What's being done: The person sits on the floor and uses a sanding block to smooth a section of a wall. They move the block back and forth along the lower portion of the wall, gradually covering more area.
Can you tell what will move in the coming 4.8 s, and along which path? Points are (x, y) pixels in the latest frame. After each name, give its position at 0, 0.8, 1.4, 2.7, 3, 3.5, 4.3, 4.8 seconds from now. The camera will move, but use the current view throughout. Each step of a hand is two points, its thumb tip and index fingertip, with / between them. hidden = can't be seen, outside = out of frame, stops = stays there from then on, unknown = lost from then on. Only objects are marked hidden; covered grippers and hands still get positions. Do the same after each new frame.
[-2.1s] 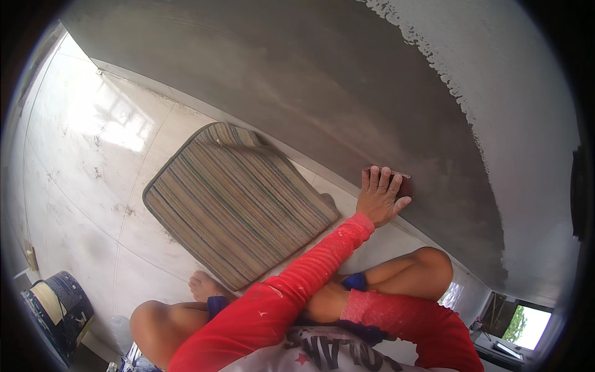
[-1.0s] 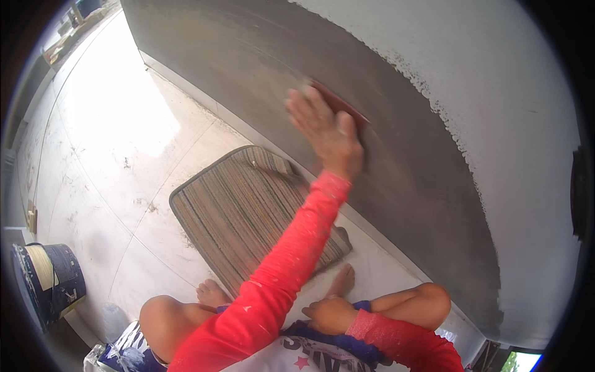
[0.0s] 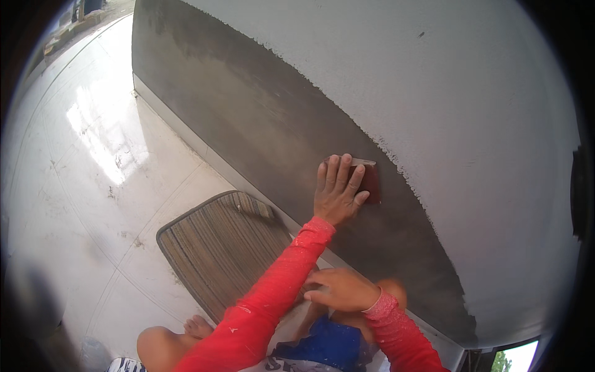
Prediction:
reddish-brown sanding block: (359, 180) (459, 265) (388, 172) (326, 193) (332, 225) (308, 184) (281, 188) (393, 273)
left hand: (369, 195)/(362, 165) (217, 177)/(208, 169) (207, 163)/(201, 158) (230, 161)/(219, 156) (185, 145)/(181, 140) (209, 163)/(203, 158) (223, 182)/(220, 178) (195, 171)/(197, 166)
right hand: (314, 290)/(314, 279) (441, 270)/(449, 257) (370, 197)/(373, 168) (325, 224)/(318, 196) (336, 241)/(322, 225) (308, 216)/(299, 188) (291, 214)/(276, 194) (396, 278)/(381, 269)

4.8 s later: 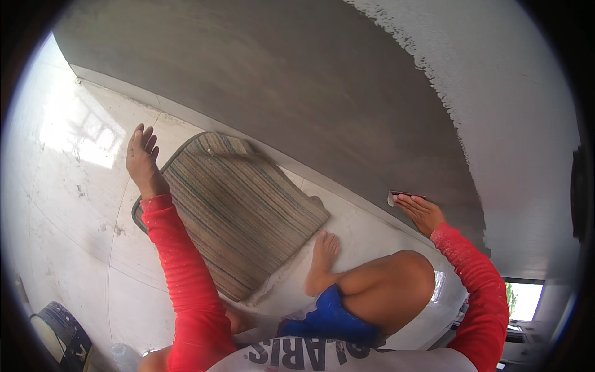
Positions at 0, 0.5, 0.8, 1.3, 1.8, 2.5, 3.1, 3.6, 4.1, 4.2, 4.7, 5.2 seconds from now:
reddish-brown sanding block: (405, 199) (413, 143) (464, 208) (376, 52) outside outside outside (127, 3) (105, 12) (110, 11) (148, 44) (152, 56)
left hand: (137, 133)/(142, 124) (94, 101)/(96, 84) (115, 111)/(112, 96) (422, 145)/(371, 42) unknown
right hand: (410, 206)/(391, 195) (395, 161)/(409, 136) (441, 215)/(459, 203) (386, 115)/(389, 66) (429, 209)/(424, 200) (56, 313)/(31, 277) unknown

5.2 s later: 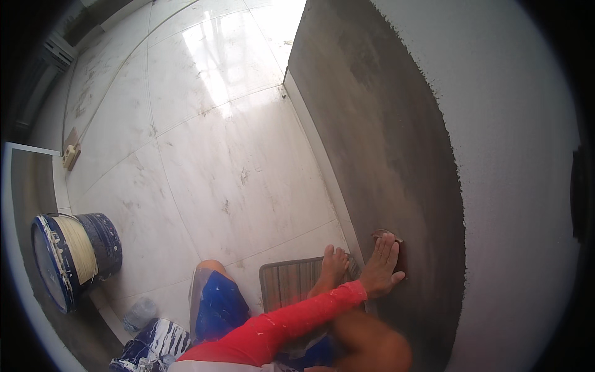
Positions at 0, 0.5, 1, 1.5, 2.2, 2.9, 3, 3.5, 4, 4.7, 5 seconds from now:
reddish-brown sanding block: (390, 251) (338, 129) (329, 123) (342, 166) (364, 244) (349, 196) (320, 138) (371, 258) (374, 290) (380, 249) (346, 174)
left hand: (403, 267)/(394, 230) (357, 134)/(326, 114) (345, 133)/(323, 108) (355, 182)/(335, 154) (375, 253)/(356, 221) (363, 214)/(343, 184) (330, 153)/(315, 133) (369, 277)/(376, 257) (370, 272)/(379, 273) (376, 258)/(376, 230) (355, 188)/(339, 161)
right hand: (331, 257)/(339, 255) (328, 249)/(337, 248) (330, 248)/(338, 249) (334, 250)/(335, 251) (333, 249)/(333, 252) (331, 251)/(335, 250) (327, 251)/(332, 250) (325, 258)/(330, 254) outside (321, 290)/(323, 275) (323, 258)/(330, 250)

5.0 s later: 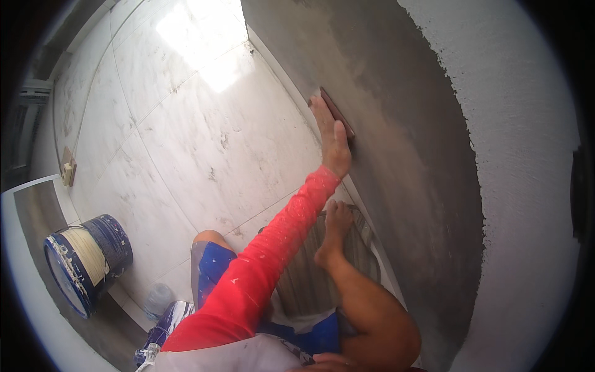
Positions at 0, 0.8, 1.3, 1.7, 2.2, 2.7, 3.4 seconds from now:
reddish-brown sanding block: (331, 113) (391, 217) (392, 212) (375, 143) (374, 154) (355, 116) (413, 248)
left hand: (342, 126)/(321, 101) (389, 238)/(394, 206) (397, 224)/(390, 186) (377, 154)/(349, 116) (378, 166)/(355, 131) (376, 132)/(347, 98) (417, 263)/(417, 227)
right hand: (326, 212)/(334, 203) (327, 218)/(335, 209) outside outside outside outside outside/(256, 367)

